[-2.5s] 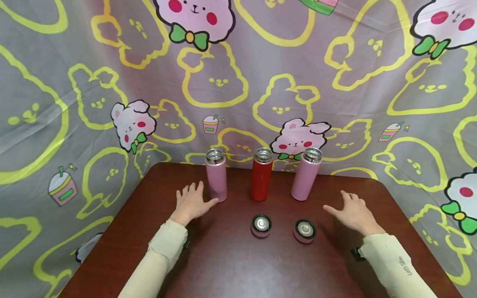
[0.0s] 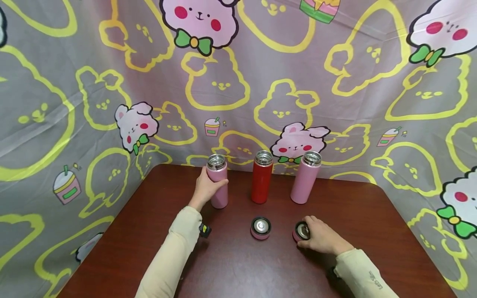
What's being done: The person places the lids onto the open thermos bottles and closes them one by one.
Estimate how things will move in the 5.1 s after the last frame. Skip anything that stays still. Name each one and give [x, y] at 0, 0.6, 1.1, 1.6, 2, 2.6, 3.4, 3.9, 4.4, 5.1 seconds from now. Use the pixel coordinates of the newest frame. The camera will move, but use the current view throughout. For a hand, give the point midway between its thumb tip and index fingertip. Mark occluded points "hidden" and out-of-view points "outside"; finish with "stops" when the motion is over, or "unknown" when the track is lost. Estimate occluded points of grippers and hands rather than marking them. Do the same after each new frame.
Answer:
pink thermos bottle: [218, 182] [222, 193] [227, 206] [237, 219] [248, 230] [265, 239] [267, 238] [268, 238] [269, 237] [271, 236]
pink thermos lid with steel top: [302, 232] [300, 231] [300, 226] [302, 220] [302, 212] [299, 205] [301, 202] [298, 203] [298, 204] [303, 200]
left hand: [219, 174] [224, 185] [229, 197] [241, 210] [254, 221] [272, 234] [274, 233] [271, 236] [272, 234] [274, 233]
right hand: [300, 236] [299, 233] [298, 228] [300, 220] [299, 213] [296, 205] [297, 202] [297, 203] [298, 207] [302, 199]

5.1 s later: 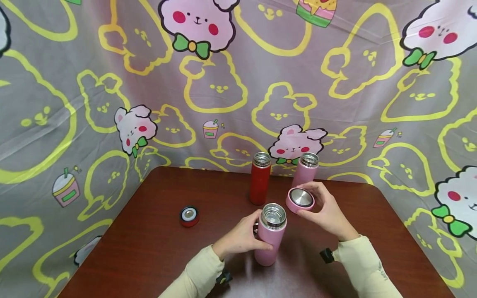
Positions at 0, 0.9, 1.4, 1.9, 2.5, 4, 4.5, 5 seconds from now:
pink thermos lid with steel top: [300, 200] [287, 204] [281, 208] [277, 209] stops
right hand: [300, 199] [290, 201] [283, 203] [277, 204] [276, 207] [276, 210] [275, 211] [282, 207]

